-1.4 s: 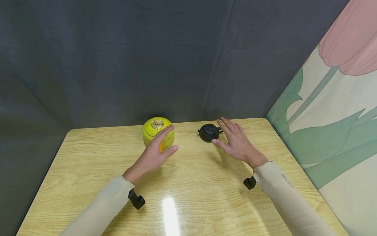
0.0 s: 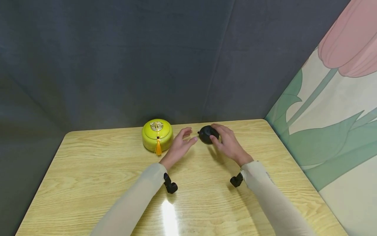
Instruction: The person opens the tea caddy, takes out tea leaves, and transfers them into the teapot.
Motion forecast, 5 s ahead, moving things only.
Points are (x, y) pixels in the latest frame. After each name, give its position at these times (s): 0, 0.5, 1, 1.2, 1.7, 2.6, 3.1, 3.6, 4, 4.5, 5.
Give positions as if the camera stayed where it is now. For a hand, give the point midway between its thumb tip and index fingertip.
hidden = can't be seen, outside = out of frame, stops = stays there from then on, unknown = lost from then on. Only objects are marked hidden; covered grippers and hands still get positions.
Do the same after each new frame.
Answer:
black teapot lid: (208, 131) (208, 131) (208, 131) (208, 131) (207, 131) (208, 131) (210, 138) (213, 151) (214, 157) stops
left hand: (198, 132) (200, 132) (205, 132) (206, 132) (205, 132) (205, 132) (205, 132) (205, 133) (205, 133) (203, 131) (201, 132)
right hand: (216, 130) (216, 128) (215, 129) (214, 129) (214, 130) (217, 130) (217, 138) (218, 150) (218, 157) (218, 156) (219, 152)

